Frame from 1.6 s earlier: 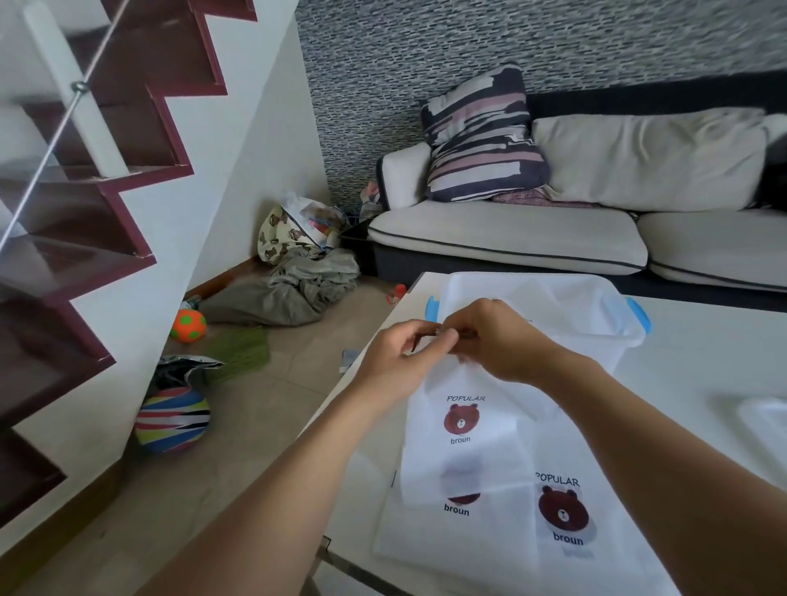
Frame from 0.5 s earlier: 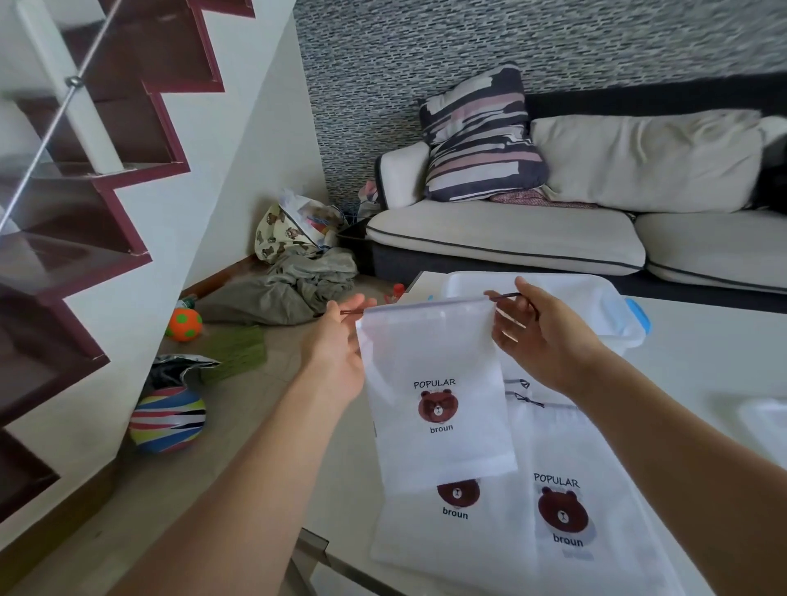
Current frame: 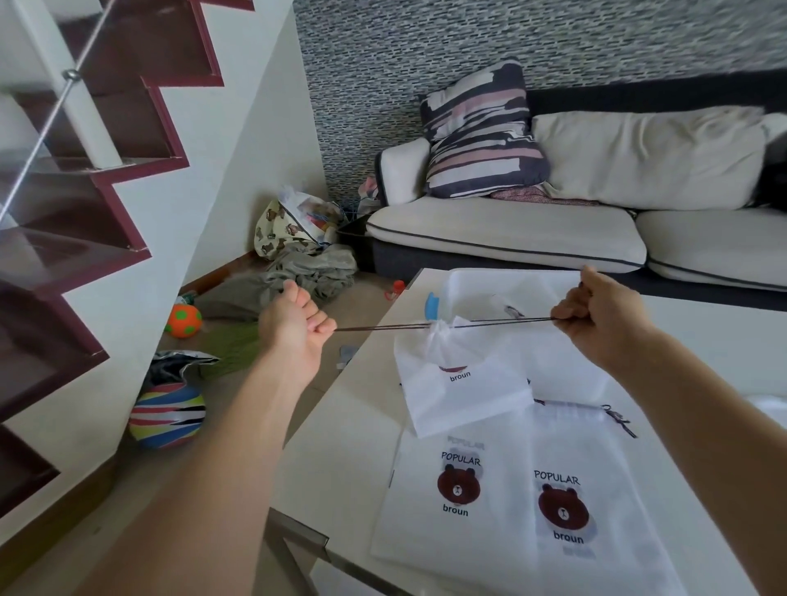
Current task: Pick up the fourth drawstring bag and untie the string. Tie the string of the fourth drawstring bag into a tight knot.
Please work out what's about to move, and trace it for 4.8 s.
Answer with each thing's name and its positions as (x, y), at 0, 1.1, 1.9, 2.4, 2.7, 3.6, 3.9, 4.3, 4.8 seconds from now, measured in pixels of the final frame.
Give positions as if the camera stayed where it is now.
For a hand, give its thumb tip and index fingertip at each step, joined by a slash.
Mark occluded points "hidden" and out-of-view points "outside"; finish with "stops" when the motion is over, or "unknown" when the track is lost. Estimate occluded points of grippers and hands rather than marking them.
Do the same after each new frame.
white drawstring bag with bear print: (457, 375) (446, 437) (428, 444) (458, 430) (450, 429) (463, 445) (458, 437) (467, 416) (464, 417)
left hand: (293, 288)/(296, 308) (434, 290)/(465, 316) (431, 290)/(457, 299) (423, 282)/(455, 291) (399, 277)/(430, 294) (369, 281)/(381, 301) (372, 301)/(371, 318) (438, 358)/(436, 341) (436, 327)/(431, 348)
right hand: (576, 273)/(588, 289) (440, 285)/(425, 279) (436, 355)/(427, 346) (455, 278)/(449, 320) (478, 286)/(471, 298) (457, 390)/(466, 386) (452, 370)/(471, 378) (457, 345)/(463, 362) (473, 328)/(477, 341)

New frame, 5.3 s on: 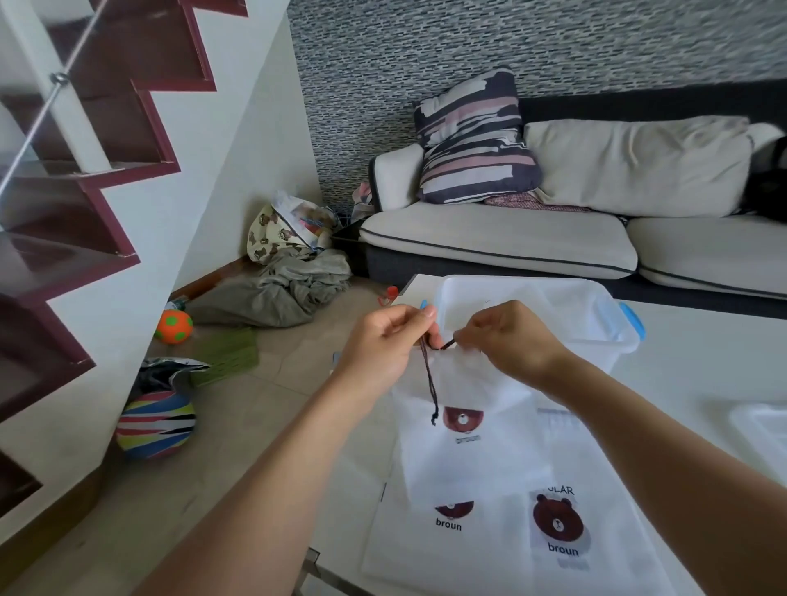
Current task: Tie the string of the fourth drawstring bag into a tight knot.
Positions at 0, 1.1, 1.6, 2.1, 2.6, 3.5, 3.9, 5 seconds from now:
white drawstring bag with bear print: (465, 428) (490, 456) (466, 435) (469, 416) (491, 432) (498, 452) (507, 448) (474, 410)
left hand: (430, 308)/(436, 336) (447, 314)/(459, 338) (446, 319)/(452, 315) (452, 316)/(457, 334) (457, 316)/(470, 326) (461, 334)/(480, 337) (452, 334)/(473, 348) (427, 305)/(434, 335)
right hand: (460, 334)/(481, 358) (457, 314)/(455, 312) (473, 315)/(463, 309) (458, 307)/(470, 316) (453, 294)/(450, 314) (459, 300)/(457, 314) (453, 309)/(454, 321) (450, 314)/(458, 329)

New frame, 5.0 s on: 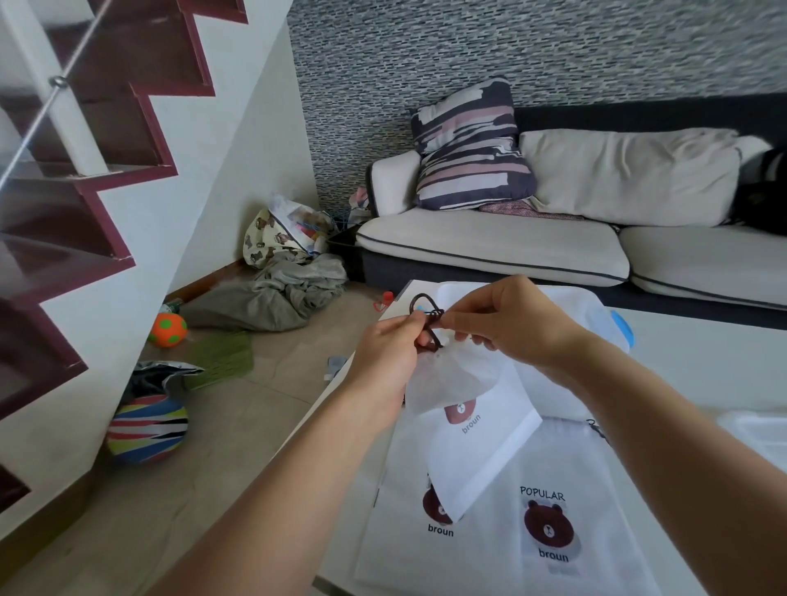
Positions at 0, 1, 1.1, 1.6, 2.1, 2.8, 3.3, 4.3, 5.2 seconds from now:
white drawstring bag with bear print: (466, 417) (454, 440) (450, 443) (441, 417) (446, 417) (452, 403) (450, 412) (459, 409) (470, 411)
left hand: (420, 312)/(427, 342) (430, 320)/(456, 338) (424, 320)/(448, 335) (424, 321)/(427, 321) (443, 312)/(442, 318) (422, 305)/(428, 302) (437, 305)/(434, 304) stops
right hand: (442, 321)/(451, 336) (446, 328)/(441, 335) (443, 332)/(437, 340) (431, 323)/(427, 336) (443, 326)/(433, 338) (436, 311)/(435, 327) (422, 336)/(424, 330) (435, 335)/(448, 318) (463, 331)/(451, 310)

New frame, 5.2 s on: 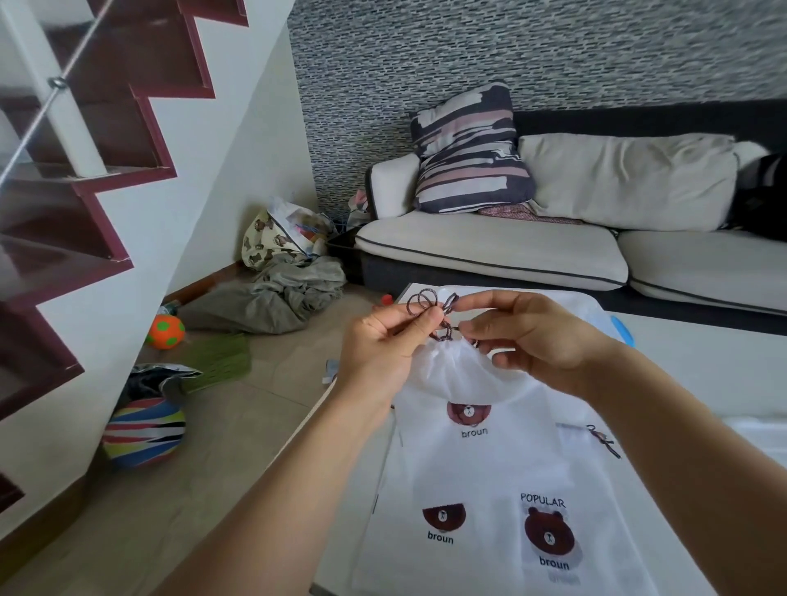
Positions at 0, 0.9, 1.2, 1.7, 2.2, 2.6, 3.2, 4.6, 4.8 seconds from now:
white drawstring bag with bear print: (471, 418) (435, 417) (438, 416) (471, 464) (477, 466) (494, 429) (473, 436) (501, 444) (505, 446)
left hand: (437, 313)/(437, 312) (437, 317)/(438, 315) (442, 315)/(441, 312) (440, 315)/(438, 306) (444, 321)/(448, 310) (445, 318)/(447, 308) (443, 308)/(441, 301) (454, 316)/(456, 306) (454, 314)/(458, 305)
right hand: (464, 337)/(452, 316) (437, 335)/(438, 334) (432, 337)/(435, 325) (436, 331)/(436, 338) (443, 331)/(446, 347) (450, 329)/(443, 338) (453, 327)/(428, 330) (472, 338)/(449, 345) (471, 328)/(450, 340)

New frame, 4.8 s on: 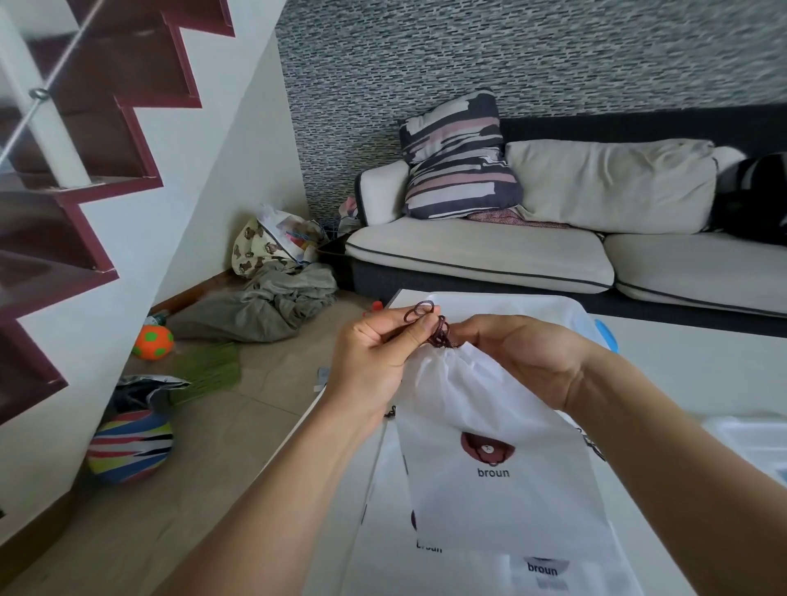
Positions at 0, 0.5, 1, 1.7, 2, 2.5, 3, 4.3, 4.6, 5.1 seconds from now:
white drawstring bag with bear print: (488, 453) (465, 464) (471, 453) (456, 442) (460, 446) (462, 441) (457, 437) (448, 445) (461, 448) (481, 432)
right hand: (453, 336)/(434, 348) (451, 324)/(436, 342) (439, 348)/(428, 354) (455, 330)/(432, 338) (456, 321)/(440, 328) (451, 303)/(435, 330) (452, 315)/(439, 337) (448, 298)/(428, 309) (451, 305)/(438, 303) (437, 325)/(432, 346)

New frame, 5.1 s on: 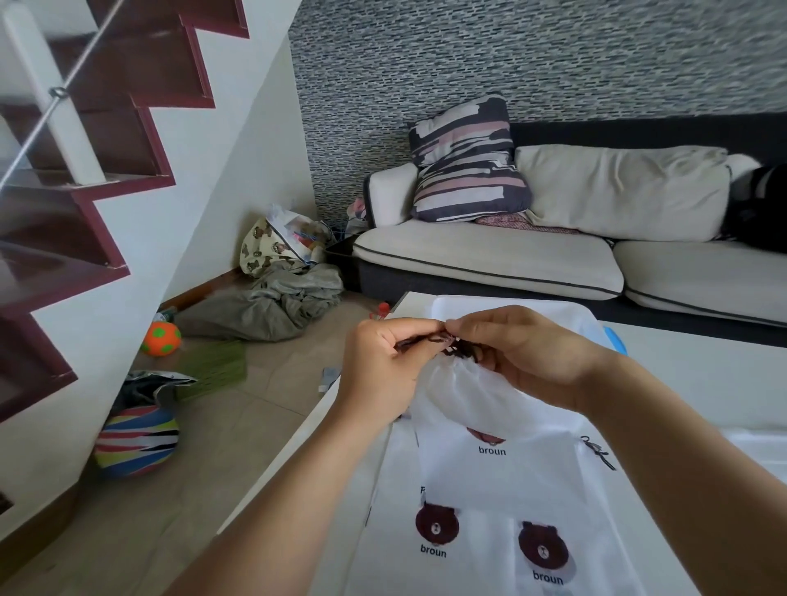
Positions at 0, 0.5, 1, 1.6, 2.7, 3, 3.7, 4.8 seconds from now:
white drawstring bag with bear print: (489, 437) (461, 432) (505, 468) (504, 447) (457, 448) (468, 445) (425, 434) (508, 450)
left hand: (440, 339)/(451, 322) (431, 338)/(444, 319) (448, 335)/(450, 326) (445, 335)/(454, 324) (440, 334)/(448, 320) (454, 339)/(457, 330) (417, 332)/(423, 318) (439, 331)/(458, 338)
right hand: (447, 328)/(441, 350) (447, 336)/(429, 350) (462, 343)/(453, 350) (430, 311)/(437, 363) (446, 348)/(444, 352) (458, 359)/(457, 369) (439, 334)/(443, 356) (444, 334)/(482, 354)

